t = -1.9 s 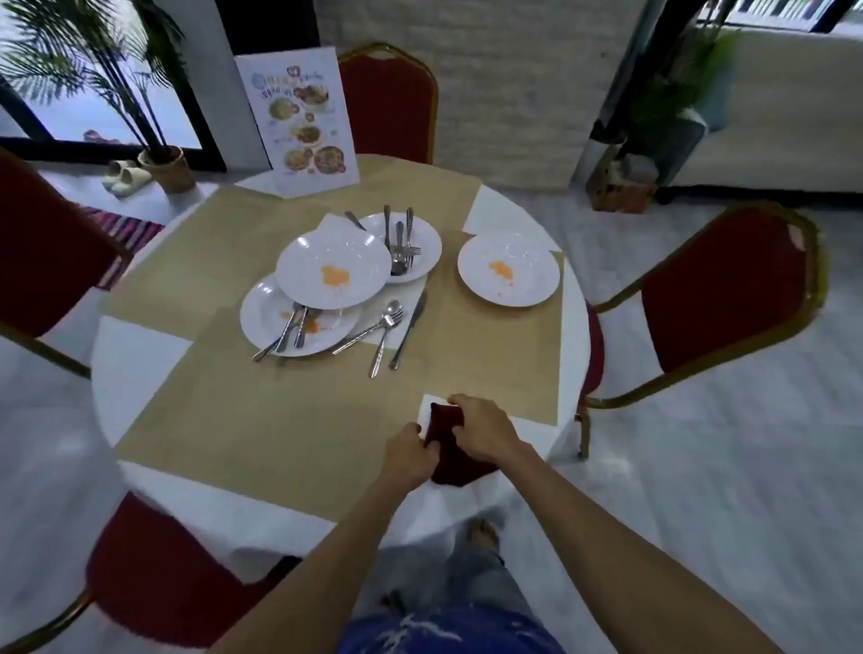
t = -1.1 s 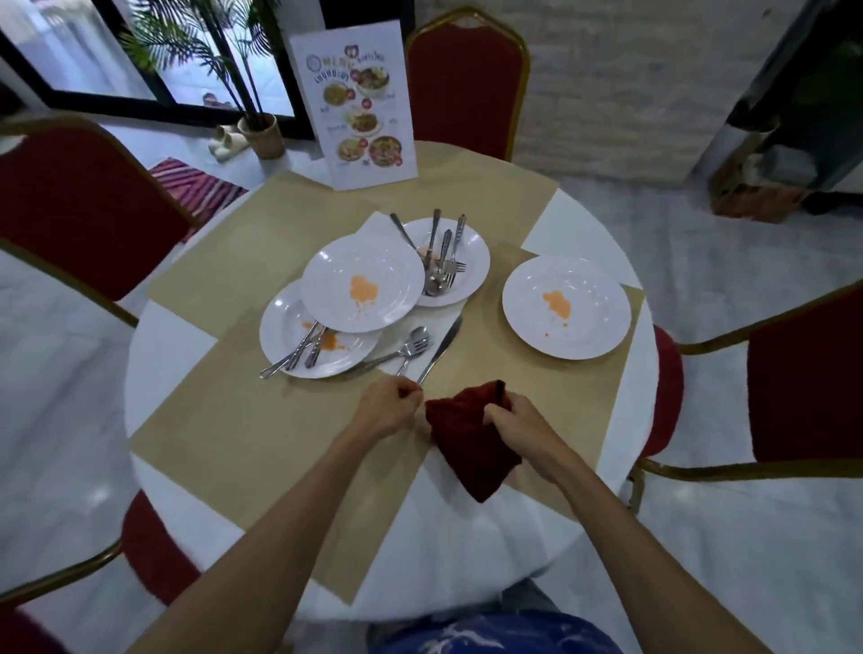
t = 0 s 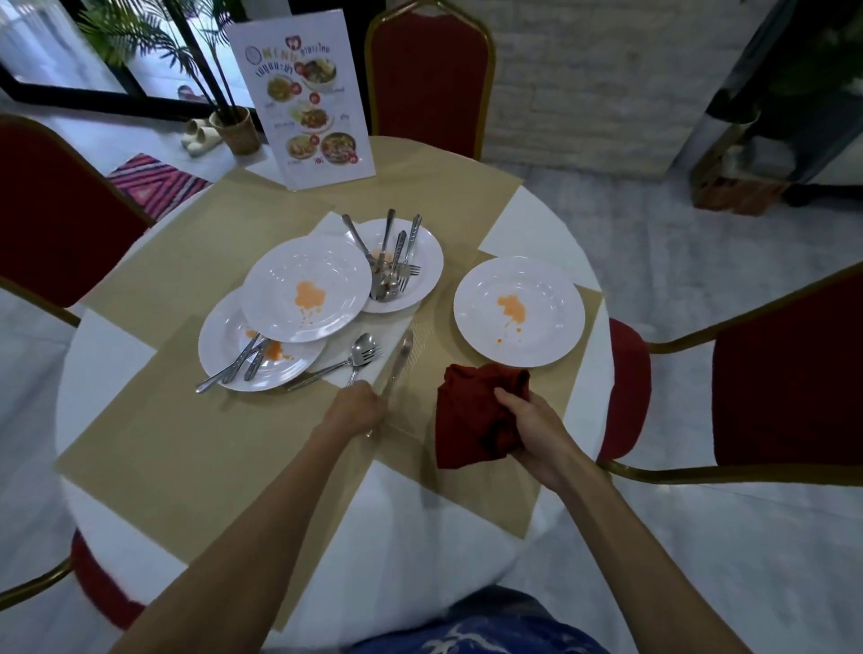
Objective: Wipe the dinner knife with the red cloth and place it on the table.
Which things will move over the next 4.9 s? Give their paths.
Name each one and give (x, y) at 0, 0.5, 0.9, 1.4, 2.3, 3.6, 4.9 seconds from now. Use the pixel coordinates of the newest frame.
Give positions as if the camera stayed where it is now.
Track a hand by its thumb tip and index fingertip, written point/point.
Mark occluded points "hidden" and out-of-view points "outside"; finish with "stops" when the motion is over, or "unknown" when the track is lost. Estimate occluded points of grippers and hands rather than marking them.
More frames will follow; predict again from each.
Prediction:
red cloth: (476, 414) (462, 392) (469, 389) (507, 366) (433, 423) (408, 502) (545, 399)
dinner knife: (392, 378) (456, 392) (457, 419) (454, 414) (434, 387) (408, 496) (453, 371)
left hand: (379, 400)/(373, 417) (444, 418)/(453, 432) (447, 440)/(451, 462) (412, 440)/(412, 470) (404, 441)/(420, 458) (375, 452)/(379, 471) (478, 378)/(481, 385)
right hand: (494, 388)/(484, 378) (480, 374)/(447, 388) (471, 374)/(469, 379) (519, 370)/(506, 360) (450, 398)/(428, 408) (389, 487)/(386, 493) (536, 394)/(532, 390)

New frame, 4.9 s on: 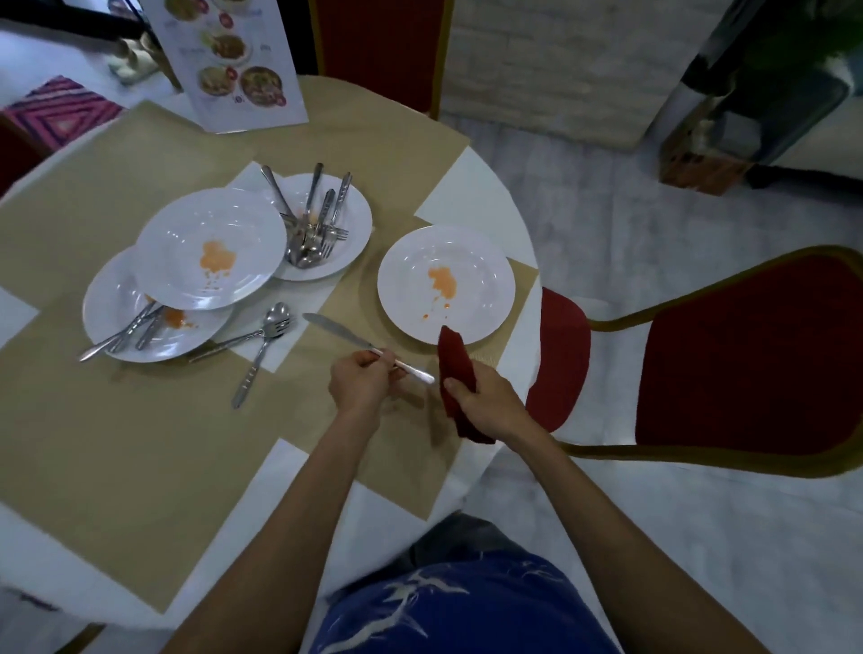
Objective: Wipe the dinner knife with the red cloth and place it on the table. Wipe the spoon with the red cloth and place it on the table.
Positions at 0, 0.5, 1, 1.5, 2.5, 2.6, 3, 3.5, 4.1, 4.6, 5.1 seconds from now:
red cloth: (458, 382) (506, 401) (484, 401) (441, 395) (312, 448) (308, 441) (266, 413) (266, 499) (266, 405) (227, 462) (238, 480)
dinner knife: (369, 348) (402, 347) (401, 348) (394, 349) stops
metal spoon: (260, 355) (260, 355) (260, 355) (265, 346) (216, 392) (217, 396) (238, 491) (205, 471) (292, 491) (252, 537) (268, 545)
left hand: (392, 357)/(394, 364) (419, 354)/(421, 365) (417, 355)/(421, 368) (285, 356)/(285, 362) (227, 394)/(202, 407) (222, 404)/(206, 420) (239, 474)/(232, 504) (196, 469)/(201, 471) (205, 440)/(212, 451) (204, 447)/(197, 436) (223, 442)/(230, 451)
right hand: (448, 377)/(448, 371) (492, 393)/(492, 392) (470, 393)/(472, 388) (418, 375)/(425, 377) (315, 422)/(294, 425) (323, 410)/(299, 415) (259, 407)/(251, 404) (259, 500)/(244, 492) (262, 412)/(257, 399) (225, 477)/(209, 457) (225, 460)/(213, 493)

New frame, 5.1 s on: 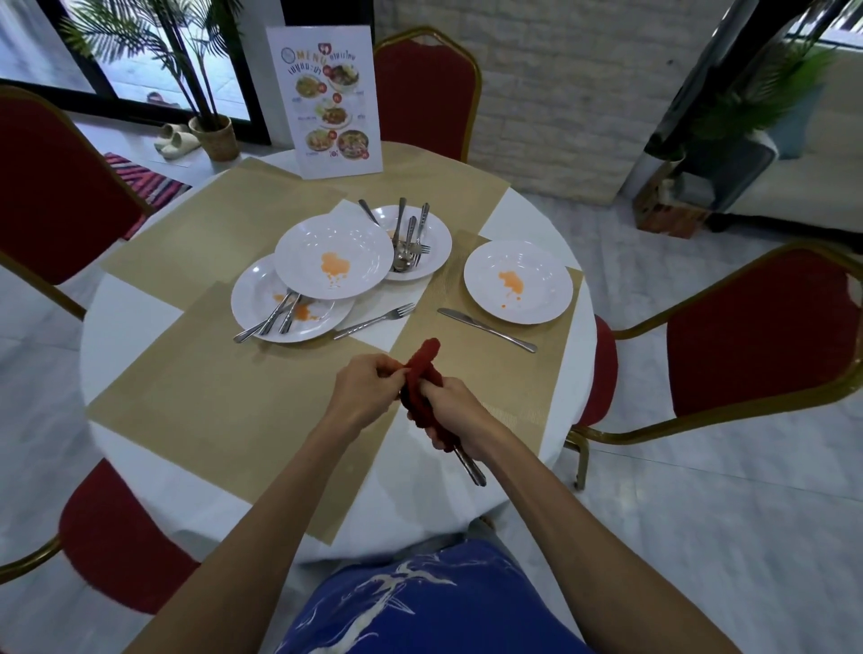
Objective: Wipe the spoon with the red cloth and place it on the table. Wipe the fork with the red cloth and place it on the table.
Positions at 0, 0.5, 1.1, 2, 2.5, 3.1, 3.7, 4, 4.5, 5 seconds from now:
red cloth: (425, 392) (446, 398) (495, 387) (548, 356) (540, 358) (503, 329) (511, 323) (472, 315) (469, 293) (472, 278)
metal spoon: (452, 442) (454, 397) (456, 354) (483, 376) stops
metal fork: (374, 321) (374, 321) (374, 321) (374, 321) (374, 321) (385, 315) (402, 314) (451, 335) (454, 314) (454, 313)
left hand: (405, 369)/(411, 375) (410, 356)/(413, 361) (441, 348)/(438, 358) (485, 385)/(493, 396) (485, 383)/(485, 399) (394, 317)/(396, 321) (413, 303)/(406, 312) (460, 312)/(463, 325) (449, 318)/(461, 324) (441, 322)/(450, 337)
right hand: (414, 377)/(406, 403) (442, 395)/(433, 391) (493, 382)/(486, 374) (543, 344)/(537, 351) (535, 346)/(531, 350) (501, 311)/(488, 329) (512, 300)/(495, 316) (472, 294)/(451, 307) (459, 283)/(452, 293) (465, 265)/(466, 284)

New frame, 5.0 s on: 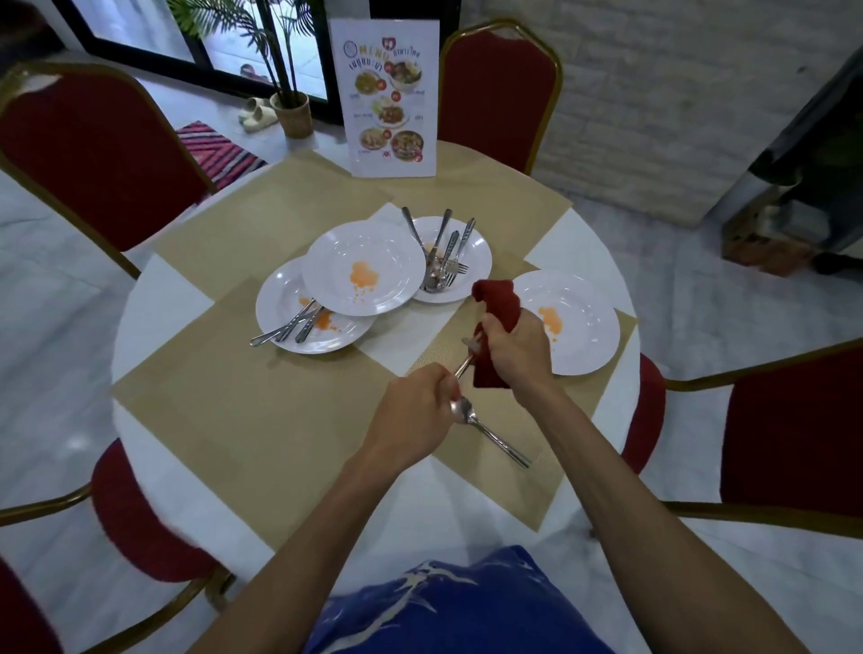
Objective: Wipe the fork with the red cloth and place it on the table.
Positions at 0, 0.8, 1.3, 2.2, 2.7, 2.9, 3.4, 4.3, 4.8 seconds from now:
red cloth: (494, 328) (468, 393) (466, 412) (556, 428) (618, 440) (607, 443) (585, 437) (405, 392) (380, 394)
metal fork: (464, 367) (465, 407) (456, 414) (491, 379) (502, 403) stops
left hand: (445, 379)/(452, 398) (448, 374)/(449, 367) (437, 372)/(432, 391) (509, 380)/(510, 394) (522, 410)/(528, 424) (525, 408)/(522, 426) (532, 403)/(529, 429) (311, 342)/(317, 352) (309, 316)/(314, 333)
right hand: (486, 313)/(487, 331) (461, 359)/(446, 390) (446, 391)/(440, 393) (548, 407)/(539, 412) (614, 417)/(602, 423) (602, 421)/(591, 427) (579, 412)/(566, 421) (413, 356)/(394, 359) (396, 359)/(376, 359)

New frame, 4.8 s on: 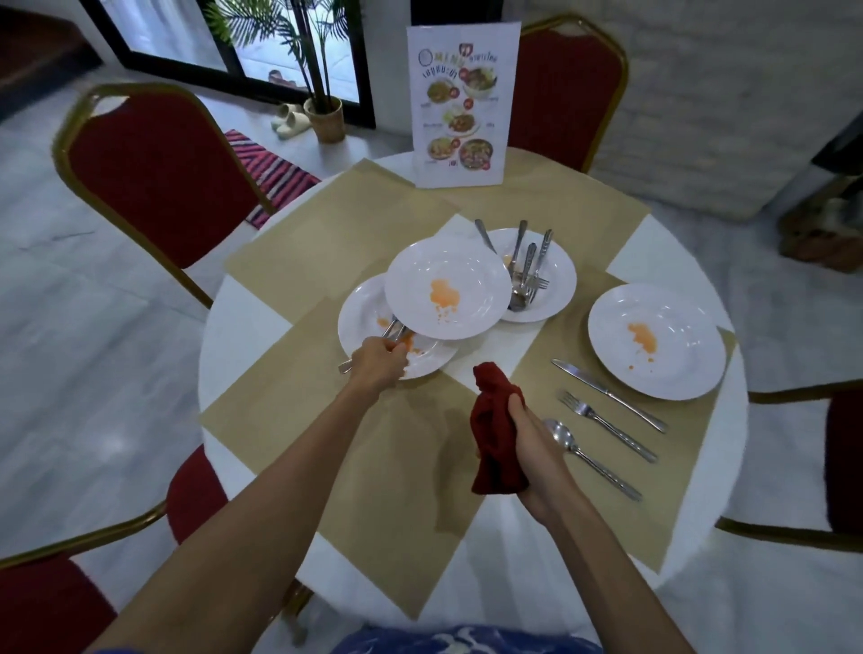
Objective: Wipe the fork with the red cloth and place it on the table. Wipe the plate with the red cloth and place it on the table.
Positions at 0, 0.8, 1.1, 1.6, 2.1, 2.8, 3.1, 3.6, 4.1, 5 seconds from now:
red cloth: (496, 430) (520, 469) (531, 459) (531, 454) (535, 460) (529, 442) (575, 440) (705, 450) (794, 395) (677, 401)
white plate: (655, 341) (655, 341) (655, 341) (655, 341) (655, 341) (655, 341) (655, 341) (655, 340) (669, 344) (663, 359)
white plate: (448, 287) (447, 288) (457, 310) (441, 332) (438, 330) stops
left hand: (405, 342)/(407, 359) (421, 322)/(403, 317) (411, 334)/(409, 319) (397, 362)/(395, 344) (389, 362)/(388, 363) (419, 367)/(410, 349) (523, 380)/(522, 368) (607, 343)/(589, 365) (649, 348)/(624, 341) (605, 313)/(608, 325)
right hand: (514, 393)/(486, 391) (541, 428)/(510, 442) (557, 421)/(524, 437) (558, 412)/(523, 429) (562, 421)/(530, 431) (552, 401)/(523, 417) (600, 405)/(569, 420) (731, 418)/(695, 425) (816, 365)/(800, 370) (693, 435)/(657, 415)

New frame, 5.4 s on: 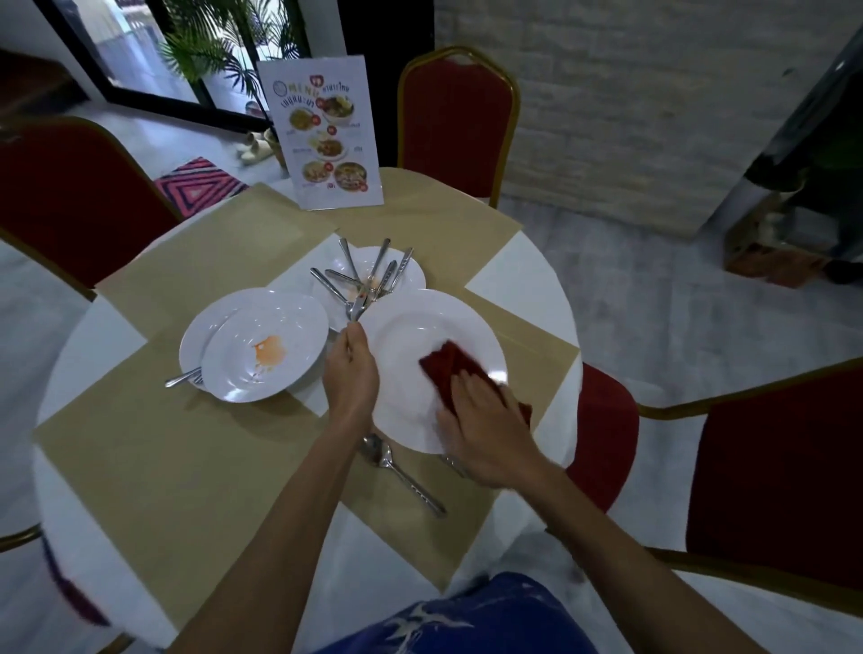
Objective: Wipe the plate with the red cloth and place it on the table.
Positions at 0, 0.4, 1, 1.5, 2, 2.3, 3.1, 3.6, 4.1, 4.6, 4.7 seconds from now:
red cloth: (457, 373) (468, 375) (412, 430) (442, 395) (484, 361) (436, 331) (508, 375) (502, 347) (531, 382) (516, 373) (483, 404)
white plate: (426, 368) (436, 382) (454, 391) (486, 401) (476, 427) (468, 440) (433, 372) (435, 388) (461, 352) (451, 345) (445, 339)
left hand: (348, 321)/(369, 331) (354, 335)/(375, 349) (377, 338)/(396, 350) (404, 336)/(425, 355) (403, 353)/(422, 360) (418, 327)/(434, 344) (366, 339)/(380, 337) (384, 294)/(400, 335) (360, 346)/(392, 336) (362, 333)/(390, 332) (362, 343)/(390, 345)
right hand: (447, 403)/(456, 377) (474, 420)/(468, 377) (413, 449)/(397, 394) (452, 404)/(429, 383) (483, 373)/(494, 339) (440, 358)/(439, 301) (489, 359)/(501, 350) (484, 338)/(515, 339) (521, 359)/(534, 361) (515, 354)/(532, 363) (494, 384)/(502, 393)

